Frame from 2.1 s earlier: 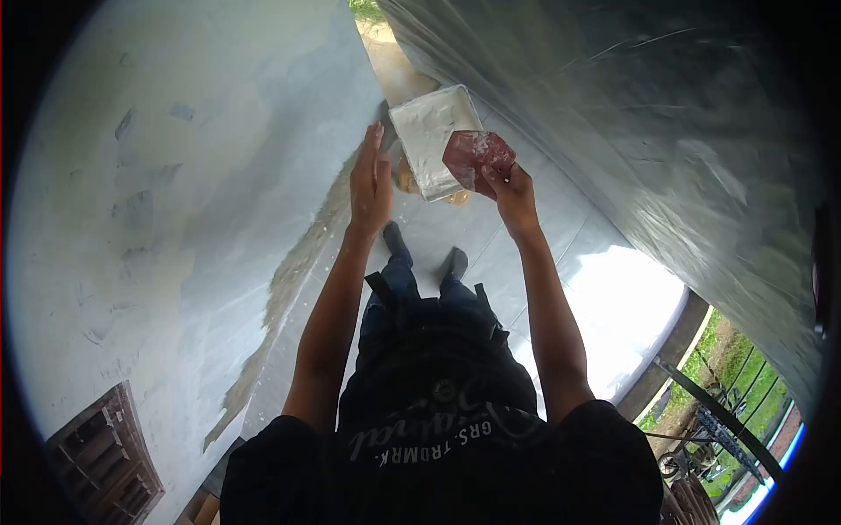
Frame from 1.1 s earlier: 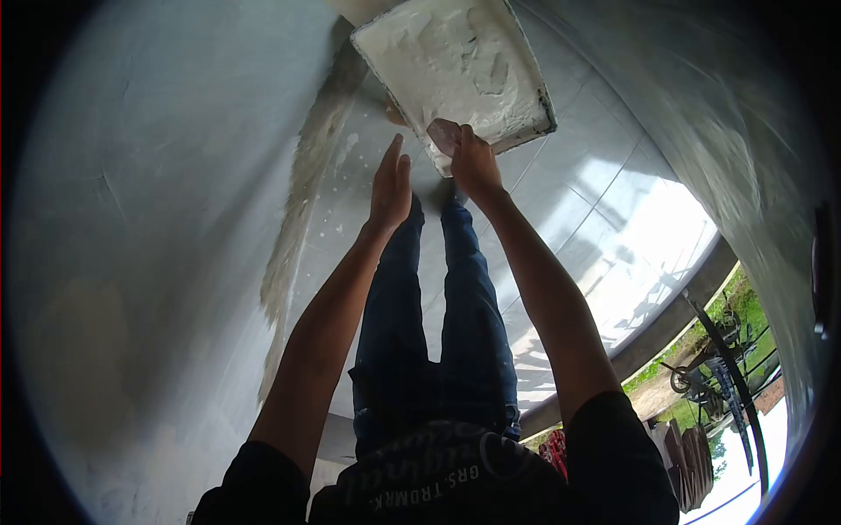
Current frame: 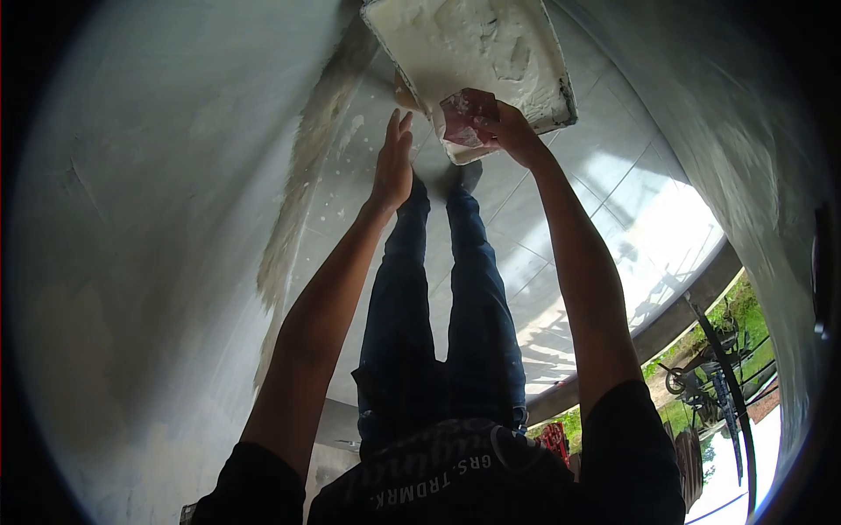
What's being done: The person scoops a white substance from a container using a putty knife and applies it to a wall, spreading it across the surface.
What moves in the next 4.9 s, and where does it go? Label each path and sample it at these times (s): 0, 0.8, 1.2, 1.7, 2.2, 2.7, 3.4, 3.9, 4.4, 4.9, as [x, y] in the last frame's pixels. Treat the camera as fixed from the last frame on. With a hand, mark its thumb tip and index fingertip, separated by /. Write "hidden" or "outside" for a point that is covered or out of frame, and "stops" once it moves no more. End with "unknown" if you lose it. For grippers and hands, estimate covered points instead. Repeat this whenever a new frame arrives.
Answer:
red plastic putty scraper: [468, 117] [552, 104] [607, 119] hidden hidden hidden hidden hidden hidden hidden
left hand: [406, 129]/[395, 109] [341, 202]/[326, 137] [223, 296]/[242, 167] unknown
right hand: [470, 124]/[467, 113] [556, 110]/[560, 99] [619, 154]/[617, 117] unknown

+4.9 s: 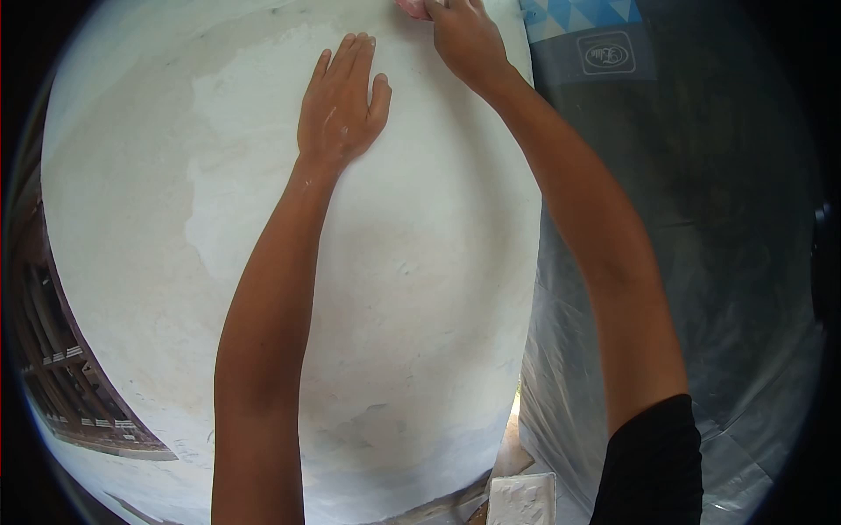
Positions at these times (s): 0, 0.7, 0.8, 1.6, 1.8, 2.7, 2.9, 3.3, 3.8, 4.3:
red plastic putty scraper: [417, 7] [430, 16] [431, 33] [439, 71] [443, 24] [490, 23] [473, 28] [439, 40] [451, 66] [435, 57]
right hand: [440, 17]/[432, 1] [455, 26]/[448, 16] [457, 52]/[440, 28] [464, 83]/[449, 62] [467, 36]/[460, 30] [502, 22]/[507, 19] [492, 8]/outside [459, 57]/[450, 54] [470, 97]/[465, 88] [455, 80]/[446, 72]

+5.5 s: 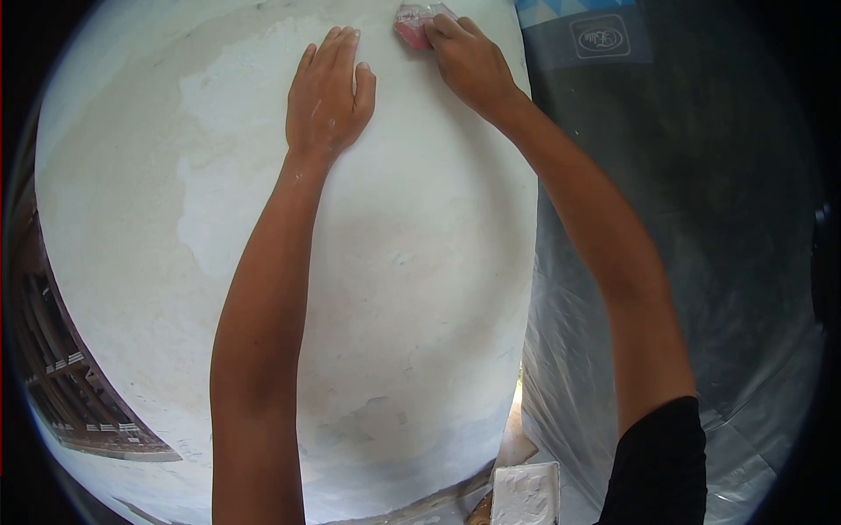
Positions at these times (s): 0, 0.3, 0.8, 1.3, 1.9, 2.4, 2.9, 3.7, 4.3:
red plastic putty scraper: [419, 26] [445, 33] [475, 149] [534, 229] [508, 276] [508, 158] [484, 3] [445, 40] [431, 29]
right hand: [439, 47]/[426, 30] [467, 57]/[454, 36] [503, 161]/[496, 149] [559, 241]/[555, 227] [549, 272]/[530, 258] [540, 158]/[536, 147] [507, 22]/[505, 1] [465, 67]/[454, 42] [448, 58]/[439, 36]

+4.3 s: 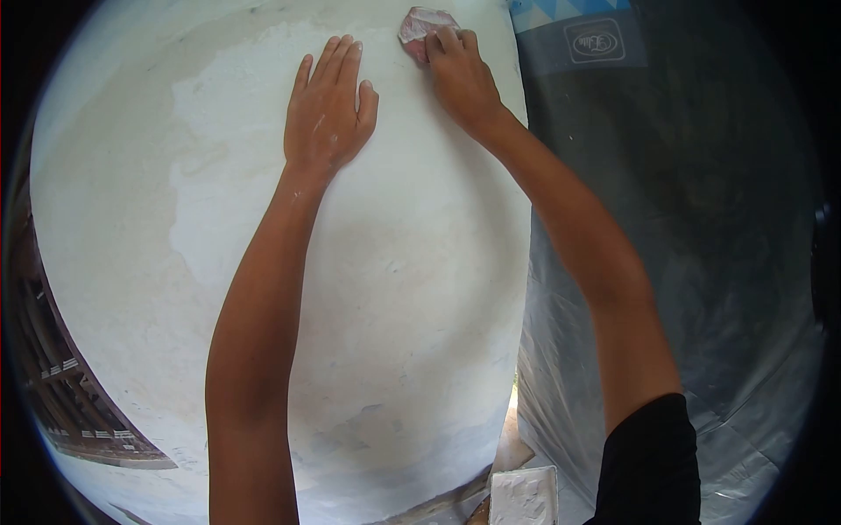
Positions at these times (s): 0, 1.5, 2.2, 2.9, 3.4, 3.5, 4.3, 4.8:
red plastic putty scraper: [424, 34] [444, 14] [405, 10] [416, 55] [431, 35] [436, 69] [408, 10] [481, 145]
right hand: [441, 64]/[433, 42] [466, 39]/[451, 17] [427, 20]/[423, 16] [436, 84]/[429, 69] [448, 60]/[439, 52] [452, 95]/[448, 85] [422, 28]/[418, 18] [490, 169]/[487, 151]

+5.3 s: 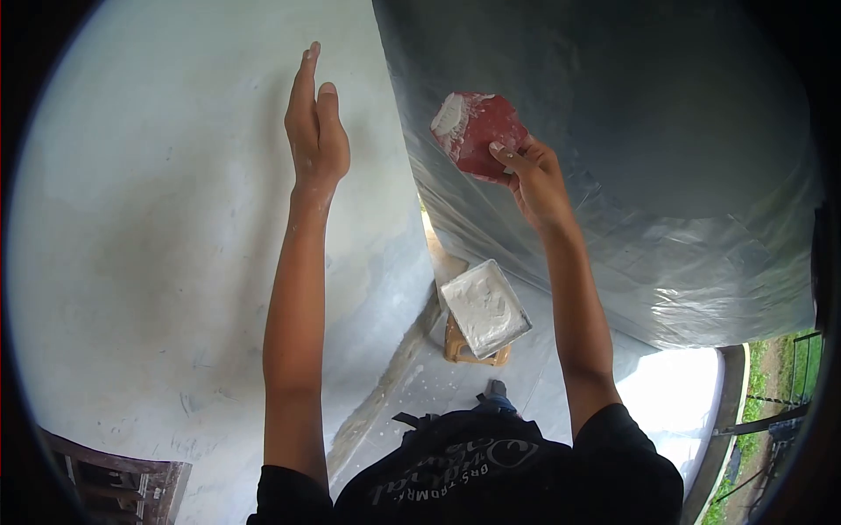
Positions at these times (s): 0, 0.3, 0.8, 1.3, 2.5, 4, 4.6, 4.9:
red plastic putty scraper: [478, 134] [514, 212] [522, 263] [507, 319] [479, 335] [495, 259] [432, 161] [379, 62]
left hand: [326, 89]/[317, 48] [422, 203]/[414, 168] [470, 265]/[463, 247] [462, 319]/[458, 311] [464, 334]/[461, 332] [431, 258]/[419, 238] [336, 160]/[326, 118] [241, 56]/[232, 8]
right hand: [491, 142]/[481, 130] [526, 219]/[517, 208] [530, 268]/[524, 264] [512, 320]/[512, 320] [487, 337]/[487, 337] [500, 267]/[492, 256] [445, 176]/[435, 164] [390, 72]/[378, 64]

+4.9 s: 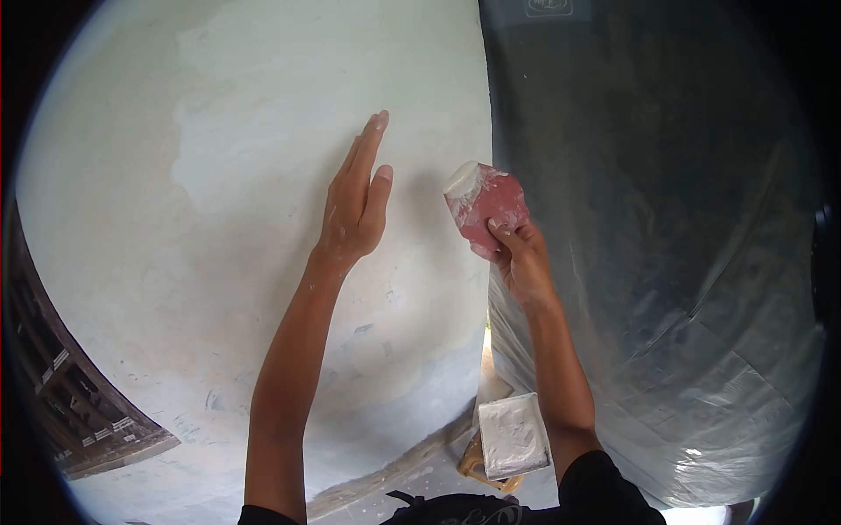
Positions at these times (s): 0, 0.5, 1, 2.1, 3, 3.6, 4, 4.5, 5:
red plastic putty scraper: [485, 206] [482, 16] outside [419, 7] outside outside [434, 7] [438, 30] [429, 25]
left hand: [381, 169]/[381, 120] [396, 26]/outside unknown
right hand: [491, 218]/[484, 207] [482, 24]/[478, 19] outside [439, 26]/[431, 18] outside outside [445, 25]/[439, 9] [455, 43]/[447, 28] [449, 42]/[439, 25]

